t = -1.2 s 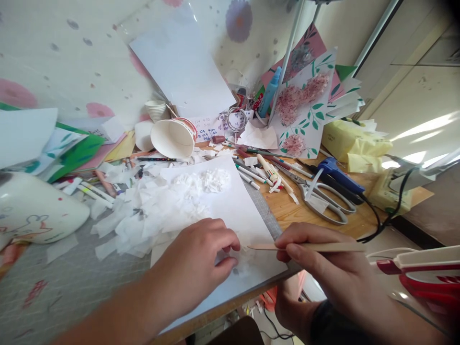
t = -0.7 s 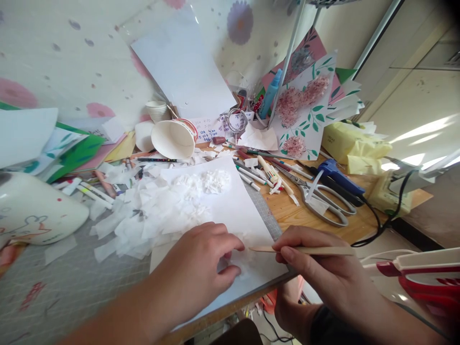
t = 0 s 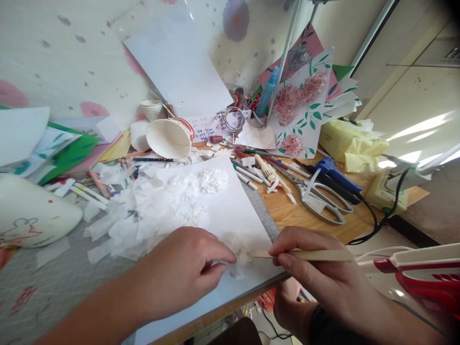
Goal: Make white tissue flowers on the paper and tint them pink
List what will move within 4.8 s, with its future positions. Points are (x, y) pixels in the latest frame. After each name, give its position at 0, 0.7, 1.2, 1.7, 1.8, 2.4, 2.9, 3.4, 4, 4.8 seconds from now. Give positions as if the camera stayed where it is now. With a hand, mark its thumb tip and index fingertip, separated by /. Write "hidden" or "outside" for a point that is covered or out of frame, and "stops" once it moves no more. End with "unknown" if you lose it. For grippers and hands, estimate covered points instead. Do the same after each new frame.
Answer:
pointed wooden craft stick: (302, 255) (298, 256) (299, 258) (300, 255) (300, 256) (302, 255) (304, 255) (326, 251) (291, 253) (267, 234)
small white tissue piece: hidden hidden hidden hidden hidden (155, 219) (215, 218) (237, 248) (235, 250) hidden
left hand: (223, 265)/(238, 272) (118, 232)/(126, 230) (122, 234)/(128, 242) (126, 230)/(135, 233) (122, 227)/(129, 232) (145, 231)/(153, 236) (205, 229)/(213, 235) (223, 258)/(231, 265) (226, 249)/(227, 264) (216, 248)/(233, 254)
right hand: (280, 251)/(274, 265) (276, 255)/(273, 270) (273, 255)/(269, 268) (277, 255)/(271, 268) (278, 254)/(271, 267) (278, 254)/(273, 269) (281, 253)/(275, 264) (295, 248)/(288, 258) (267, 251)/(265, 265) (246, 237)/(248, 257)

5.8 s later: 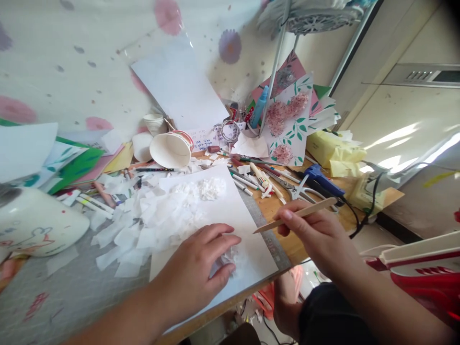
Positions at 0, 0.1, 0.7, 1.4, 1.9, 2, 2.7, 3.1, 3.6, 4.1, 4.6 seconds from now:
pointed wooden craft stick: (295, 215) (285, 224) (267, 226) (252, 216) (279, 215) (274, 222) (267, 265) (257, 230) (256, 225) (253, 237) (251, 240)
white paper sheet with tissue flowers: (212, 228) (212, 228) (212, 228) (212, 228) (212, 228) (209, 234) (198, 240) (194, 240) stops
white tissue flower: (230, 258) (230, 258) (230, 258) (230, 258) (230, 258) (234, 256) (202, 281) (209, 274) stops
left hand: (227, 259)/(240, 244) (227, 267)/(240, 256) (227, 267)/(241, 264) (226, 268)/(240, 253) (209, 294)/(217, 288) (201, 302)/(213, 299) (176, 286)/(189, 276) (200, 295)/(219, 282) (198, 295)/(220, 281) (196, 308)/(222, 283) (196, 303)/(215, 292)
right hand: (280, 209)/(280, 227) (269, 219)/(269, 237) (253, 222)/(258, 241) (238, 213)/(240, 220) (267, 213)/(254, 207) (262, 220)/(249, 214) (251, 263)/(233, 264) (243, 220)/(246, 239) (241, 218)/(244, 238) (239, 230)/(245, 250) (233, 235)/(242, 253)

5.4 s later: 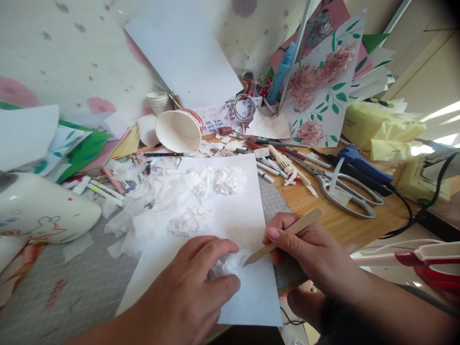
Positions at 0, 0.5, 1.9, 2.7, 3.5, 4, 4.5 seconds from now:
pointed wooden craft stick: (282, 238) (285, 240) (276, 235) (275, 234) (306, 207) (305, 210) (308, 220)
small white tissue piece: hidden hidden hidden hidden hidden (155, 219) (191, 237)
left hand: (212, 286)/(239, 288) (221, 294)/(228, 295) (214, 277)/(230, 295) (213, 280)/(234, 296) (207, 269)/(221, 250) (147, 230)/(148, 220) (181, 232)/(178, 225)
right hand: (262, 226)/(269, 247) (264, 226)/(269, 248) (254, 225)/(262, 245) (254, 222)/(263, 242) (287, 194)/(280, 212) (286, 201)/(281, 223) (291, 211)/(282, 220)

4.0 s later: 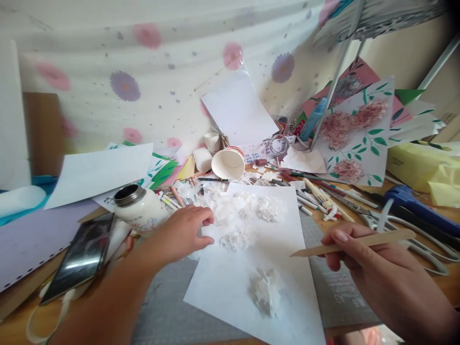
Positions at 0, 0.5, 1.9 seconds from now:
pointed wooden craft stick: (352, 243) (356, 253) (311, 320)
small white tissue piece: (213, 231) (253, 248) (280, 293)
left hand: (208, 239)/(209, 231) (247, 243)/(244, 237) (272, 301)/(290, 288)
right hand: (333, 232)/(328, 253) (338, 242)/(330, 250) (335, 341)/outside

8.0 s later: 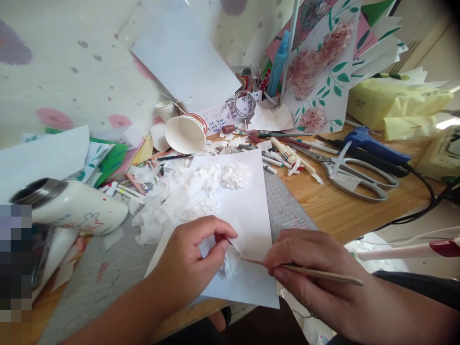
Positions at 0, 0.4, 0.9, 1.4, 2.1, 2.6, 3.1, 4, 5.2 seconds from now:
pointed wooden craft stick: (302, 270) (303, 284) (329, 247) (294, 255) (287, 250) (293, 250) (295, 256) (288, 243) hidden
small white tissue piece: (233, 243) (240, 246) (245, 257) (236, 256) hidden hidden hidden hidden hidden
left hand: (222, 240)/(236, 241) (229, 245)/(242, 253) (230, 249)/(237, 253) (225, 252)/(235, 257) (222, 259)/(234, 255) (220, 268)/(238, 275) (219, 274)/(240, 264) (218, 279)/(240, 271) (167, 202)/(168, 204)
right hand: (278, 267)/(269, 280) (280, 279)/(269, 298) (295, 244)/(292, 260) (272, 255)/(266, 265) (266, 254)/(265, 263) (270, 253)/(270, 266) (272, 256)/(269, 272) (269, 245)/(268, 255) unknown

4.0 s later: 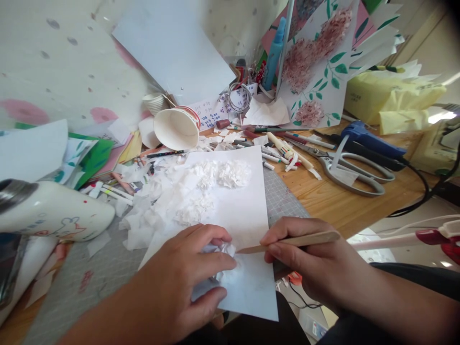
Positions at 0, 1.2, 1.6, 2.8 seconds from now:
pointed wooden craft stick: (288, 242) hidden (326, 234) (276, 245)
small white tissue piece: hidden hidden (162, 201) (228, 250)
left hand: (215, 284)/(237, 273) (157, 203)/(158, 204) (155, 198)/(158, 202) (217, 249)/(227, 256)

